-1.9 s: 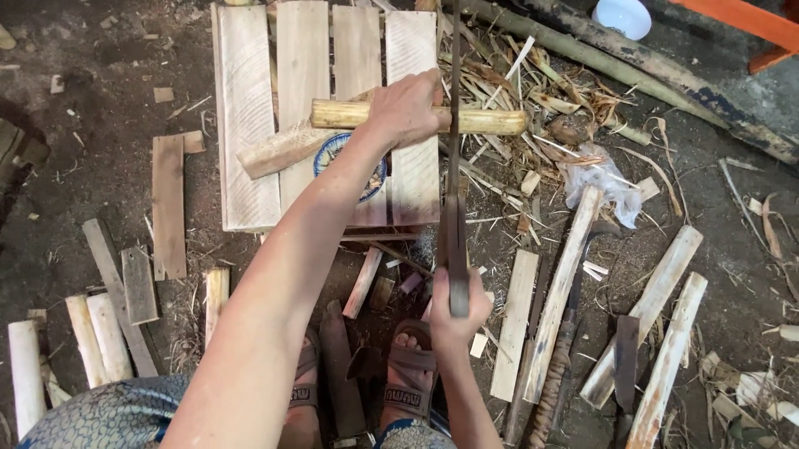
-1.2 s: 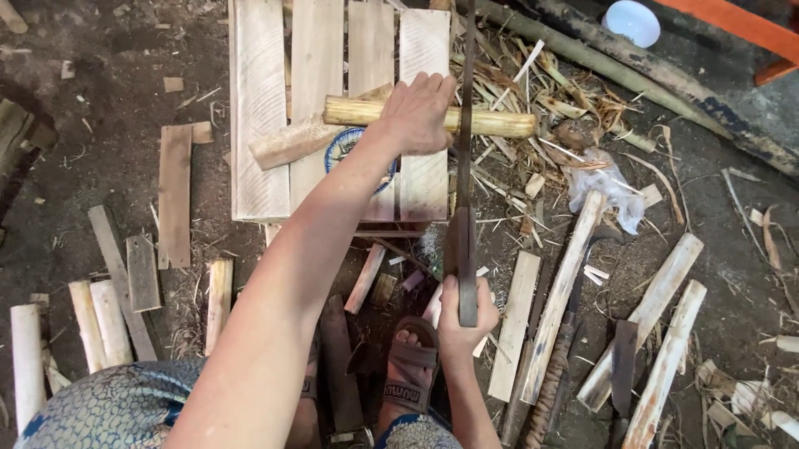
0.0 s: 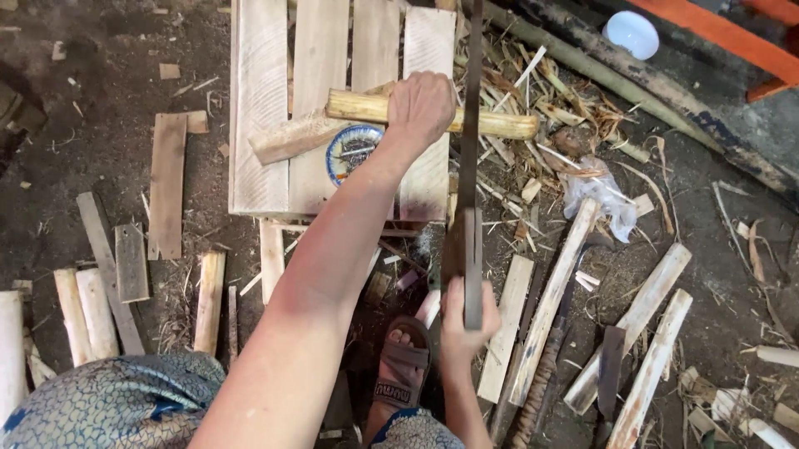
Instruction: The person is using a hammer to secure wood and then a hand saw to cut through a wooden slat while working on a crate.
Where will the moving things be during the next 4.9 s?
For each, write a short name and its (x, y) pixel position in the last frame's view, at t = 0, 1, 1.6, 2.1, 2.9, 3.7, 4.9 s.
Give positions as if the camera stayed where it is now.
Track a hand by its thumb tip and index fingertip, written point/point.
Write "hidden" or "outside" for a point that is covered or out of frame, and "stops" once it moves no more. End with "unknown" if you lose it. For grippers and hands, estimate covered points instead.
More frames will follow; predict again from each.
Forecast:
hand saw with wooden handle: (468, 181) (471, 165) (463, 221) (466, 210) (468, 231) (476, 228) (473, 218)
right hand: (454, 283)/(451, 287) (459, 270)/(458, 270) (450, 317)/(446, 318) (459, 313)/(456, 309) (462, 343)/(456, 351) (470, 345)/(469, 347) (471, 321)/(466, 328)

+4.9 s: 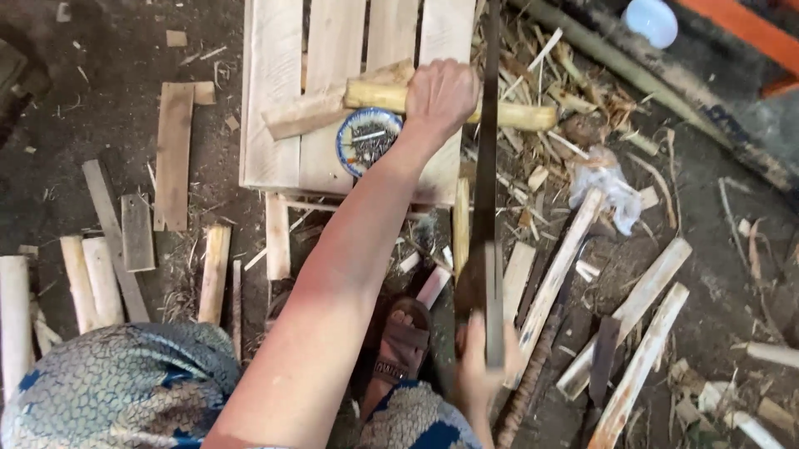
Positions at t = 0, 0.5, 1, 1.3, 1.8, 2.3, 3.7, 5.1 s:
hand saw with wooden handle: (484, 210) (491, 163) (479, 189) (482, 217) (480, 203) (486, 227) (484, 240) (494, 278)
left hand: (462, 74)/(457, 95) (463, 82)/(457, 101) (452, 73)/(449, 97) (455, 71)/(451, 94) (455, 76)/(447, 90) stops
right hand: (477, 309)/(472, 316) (479, 274)/(475, 282) (467, 290)/(464, 292) (474, 320)/(469, 328) (467, 306)/(465, 313) (480, 332)/(479, 334) (482, 352)/(478, 354) (501, 394)/(496, 393)

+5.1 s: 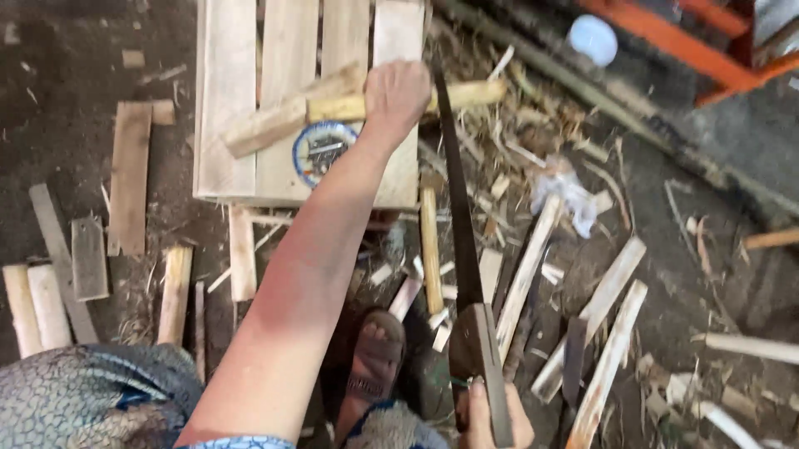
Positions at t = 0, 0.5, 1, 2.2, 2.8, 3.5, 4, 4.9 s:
hand saw with wooden handle: (467, 268) (463, 280) hidden (442, 201) (449, 152) (445, 139) (445, 162) (436, 200)
left hand: (416, 66)/(412, 78) (416, 75)/(413, 95) (414, 58)/(412, 82) (414, 59)/(410, 76) (422, 78)/(419, 95) (423, 79)/(419, 98) (421, 67)/(419, 84) (433, 68)/(430, 87)
right hand: (478, 383)/(473, 381) (469, 400)/(470, 402) unknown

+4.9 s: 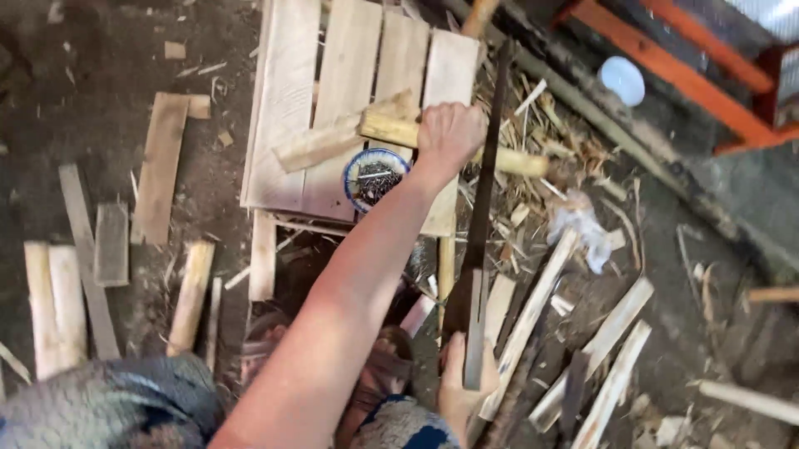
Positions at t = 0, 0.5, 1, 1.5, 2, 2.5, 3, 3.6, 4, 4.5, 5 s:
hand saw with wooden handle: (476, 237) (489, 188) (494, 175) (489, 219) (492, 230) (507, 206) (494, 190) (483, 248) (474, 246) (473, 283) (529, 305)
yellowish peeled wooden stick: (454, 146) (456, 153) (455, 149) (451, 143) (449, 124) (449, 144) (450, 143) (447, 143) (444, 127) (442, 124) (455, 127)
left hand: (477, 107)/(470, 124) (474, 111)/(466, 128) (465, 125)/(458, 139) (465, 111)/(454, 127) (458, 103)/(450, 119) (460, 114)/(452, 127) (463, 114)/(453, 128) (457, 109)/(451, 127) (452, 100)/(445, 123) (450, 85)/(446, 108) (462, 99)/(454, 109)
right hand: (465, 321)/(458, 341) (473, 273)/(465, 291) (484, 270)/(482, 279) (480, 323)/(475, 327) (490, 350)/(486, 353) (505, 311)/(503, 310) (492, 288)/(491, 287) (478, 350)/(471, 359) (464, 348)/(461, 346) (467, 379)/(469, 381) (517, 408)/(511, 406)

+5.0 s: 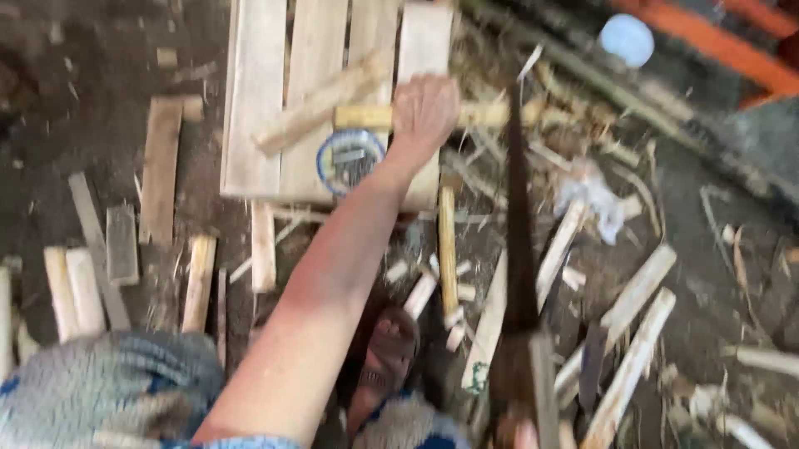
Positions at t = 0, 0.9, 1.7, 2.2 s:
hand saw with wooden handle: (522, 287) (471, 160) (467, 216) (449, 279)
yellowish peeled wooden stick: (437, 116) (434, 127) (441, 114) (419, 131)
right hand: (515, 391)/(509, 390) (472, 250)/(468, 264) (454, 321)/(451, 325) (461, 375)/(460, 372)

